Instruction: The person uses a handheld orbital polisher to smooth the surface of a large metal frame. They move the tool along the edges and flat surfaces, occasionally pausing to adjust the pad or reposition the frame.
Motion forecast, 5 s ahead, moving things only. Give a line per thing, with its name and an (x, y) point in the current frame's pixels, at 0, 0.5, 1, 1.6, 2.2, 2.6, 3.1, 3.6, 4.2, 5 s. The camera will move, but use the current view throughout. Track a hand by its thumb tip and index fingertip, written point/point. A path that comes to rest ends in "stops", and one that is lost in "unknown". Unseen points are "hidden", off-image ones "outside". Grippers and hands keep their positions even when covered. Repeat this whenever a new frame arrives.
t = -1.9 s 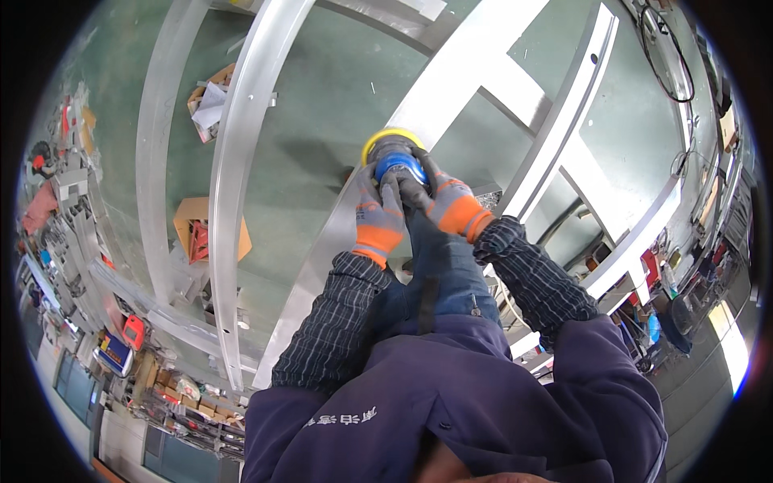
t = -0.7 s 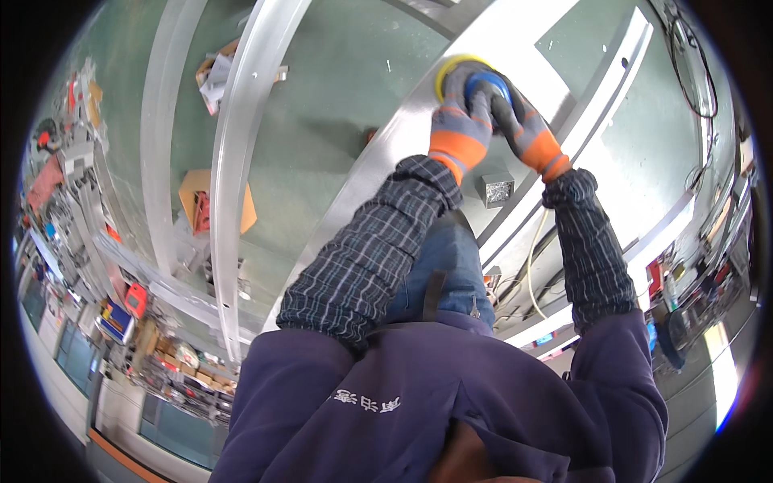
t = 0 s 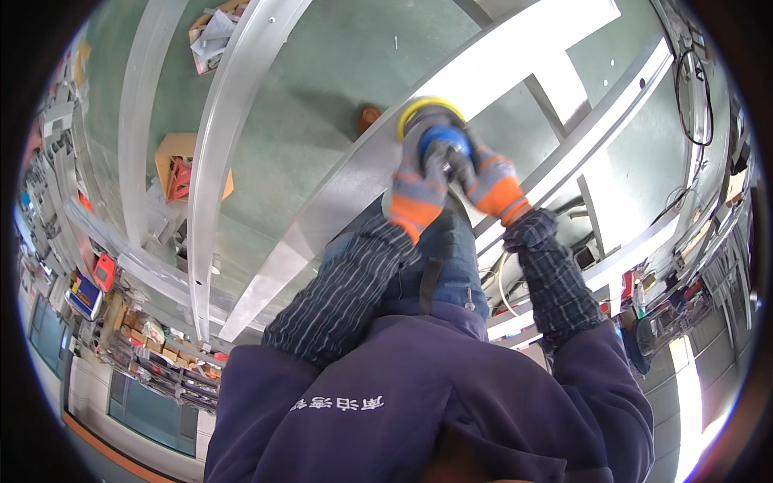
blue orbital polisher with yellow pad: (438, 134) (451, 122) (439, 133) (436, 141) (440, 133) (440, 122) (429, 146) (448, 114) (462, 97) (486, 90)
left hand: (437, 148)/(426, 126) (447, 142)/(439, 120) (434, 138)/(428, 121) (427, 144)/(420, 125) (430, 136)/(429, 121) (430, 135)/(424, 118) (418, 150)/(419, 137) (436, 121)/(432, 107) (456, 101)/(450, 91) (483, 93)/(473, 79)
right hand: (446, 162)/(453, 137) (458, 152)/(472, 128) (451, 153)/(462, 131) (448, 163)/(459, 131) (451, 156)/(464, 127) (450, 156)/(467, 134) (443, 169)/(453, 134) (457, 144)/(471, 120) (476, 128)/(489, 107) (497, 111)/(511, 88)

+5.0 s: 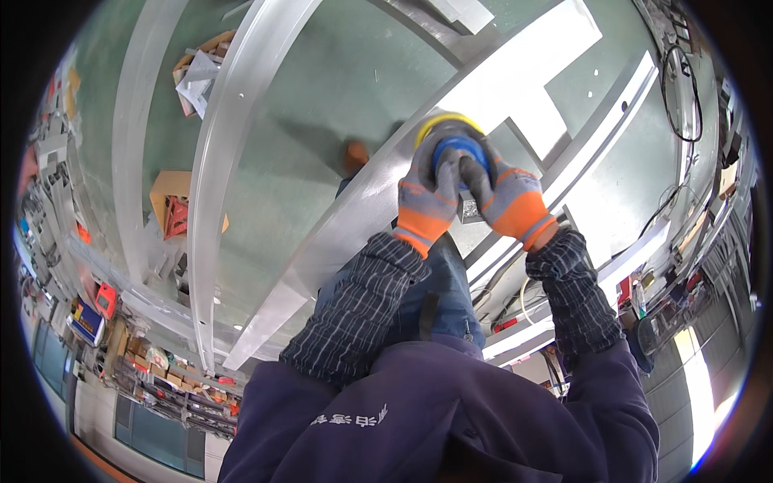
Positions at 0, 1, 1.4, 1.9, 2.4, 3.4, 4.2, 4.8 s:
blue orbital polisher with yellow pad: (455, 147) (520, 76) (522, 81) (513, 85) (505, 92) (508, 91) (516, 84) (495, 92)
left hand: (451, 154)/(441, 137) (527, 82)/(515, 71) (534, 88)/(516, 73) (520, 90)/(508, 73) (518, 94)/(501, 77) (523, 95)/(507, 80) (527, 96)/(510, 79) (494, 100)/(482, 84)
right hand: (465, 171)/(483, 139) (533, 98)/(533, 93) (538, 107)/(539, 95) (529, 113)/(534, 104) (525, 124)/(533, 104) (527, 119)/(534, 101) (531, 115)/(535, 105) (504, 131)/(511, 109)

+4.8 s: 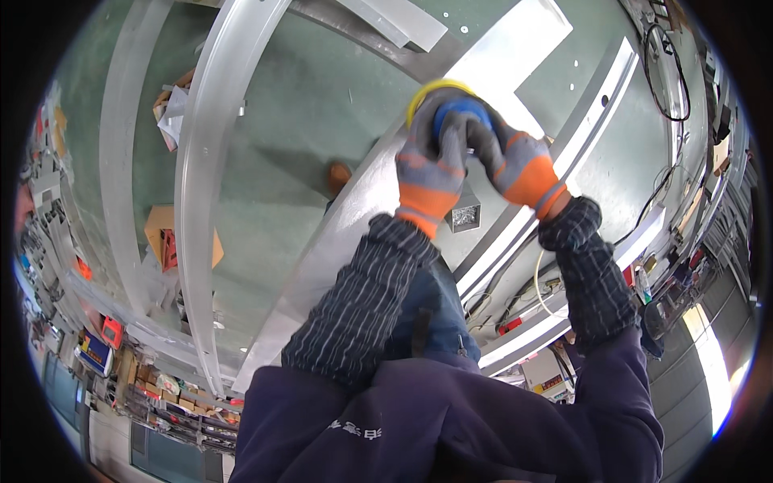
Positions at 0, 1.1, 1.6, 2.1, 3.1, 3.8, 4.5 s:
blue orbital polisher with yellow pad: (453, 116) (464, 104) (458, 108) (466, 111) (469, 110) (439, 123) (392, 174)
left hand: (450, 128)/(438, 110) (471, 115)/(455, 95) (469, 117)/(450, 93) (478, 122)/(460, 97) (483, 115)/(466, 96) (445, 138)/(424, 115) (388, 179)/(385, 159)
right hand: (466, 156)/(475, 129) (486, 136)/(489, 111) (483, 138)/(487, 112) (492, 139)/(496, 117) (498, 138)/(501, 100) (466, 157)/(469, 135) (408, 199)/(419, 164)

